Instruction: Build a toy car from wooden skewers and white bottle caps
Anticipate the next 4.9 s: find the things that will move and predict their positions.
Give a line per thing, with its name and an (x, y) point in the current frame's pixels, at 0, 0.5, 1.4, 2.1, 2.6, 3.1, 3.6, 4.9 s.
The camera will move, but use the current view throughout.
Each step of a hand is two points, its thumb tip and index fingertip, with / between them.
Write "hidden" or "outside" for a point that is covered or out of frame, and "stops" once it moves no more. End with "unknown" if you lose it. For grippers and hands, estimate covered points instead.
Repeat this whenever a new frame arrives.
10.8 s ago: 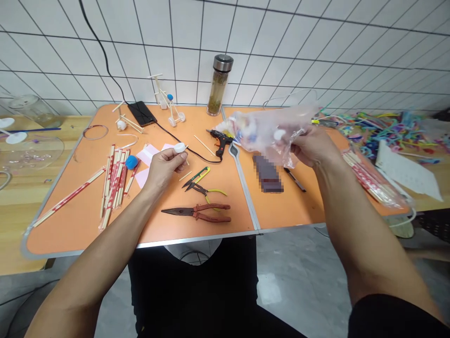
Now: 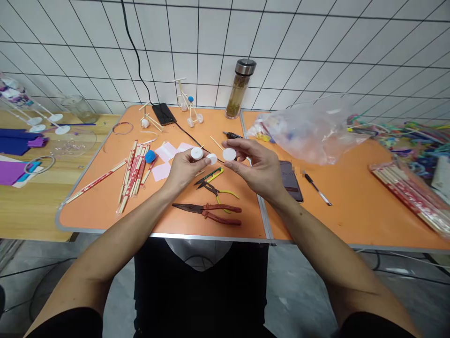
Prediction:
white bottle cap on a short skewer: (197, 153) (195, 152) (196, 152) (191, 152) (198, 154) (209, 167) (207, 160) (191, 173)
white bottle cap: (212, 159) (212, 159) (334, 134) hidden hidden hidden hidden hidden
white bottle cap: (229, 154) hidden hidden hidden hidden (222, 168) (216, 155) (210, 163)
left hand: (214, 160)/(209, 158) (216, 161)/(211, 158) (210, 162)/(205, 154) (207, 161)/(200, 155) (210, 162)/(206, 152) (210, 168)/(209, 173) (213, 161)/(208, 161) (203, 163)/(202, 159)
right hand: (223, 160)/(222, 145) (221, 154)/(223, 163) (345, 130)/(346, 135) (211, 161)/(210, 164) (215, 160)/(217, 167) (212, 168)/(213, 172) (212, 158)/(209, 150) (206, 161)/(207, 160)

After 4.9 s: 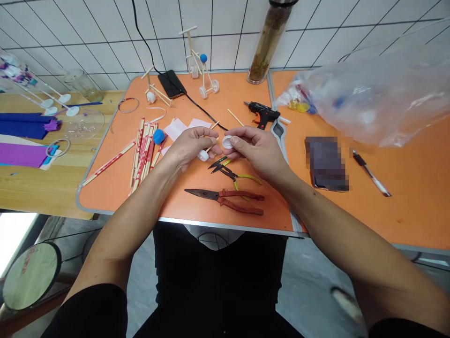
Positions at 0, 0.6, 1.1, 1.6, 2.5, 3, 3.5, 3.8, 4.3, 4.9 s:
white bottle cap: (228, 142) (230, 140) (229, 142) (229, 141) (202, 127) (202, 124) (203, 119) (204, 120) (212, 123) (218, 128)
yellow and green thread snips: (221, 161) (221, 161) (221, 161) (221, 161) (220, 164) (221, 165) (225, 148) (232, 145) (231, 137) (227, 134)
right hand: (224, 138)/(224, 138) (224, 137)/(233, 138) (222, 141)/(229, 141) (222, 140)/(229, 141) (229, 162)/(220, 162) (234, 163)/(231, 167) (235, 157)/(220, 145) (234, 151)/(223, 135) (233, 148)/(229, 131) (233, 145)/(229, 127)

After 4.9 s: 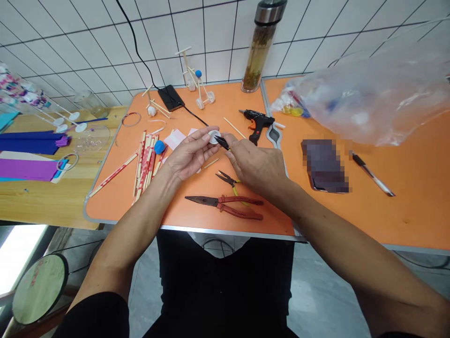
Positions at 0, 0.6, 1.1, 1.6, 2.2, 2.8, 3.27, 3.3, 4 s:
left hand: (214, 134)/(215, 129) (214, 137)/(216, 134) (212, 135)/(212, 138) (212, 135)/(211, 137) (214, 134)/(211, 138) (215, 133)/(211, 139) (218, 135)/(215, 135) (218, 135)/(215, 135) (216, 137)/(216, 139)
right hand: (229, 152)/(225, 135) (239, 150)/(227, 136) (237, 152)/(226, 134) (238, 152)/(226, 134) (239, 155)/(227, 134) (238, 153)/(226, 133) (225, 146)/(211, 143) (224, 146)/(210, 144) (223, 148)/(216, 149)

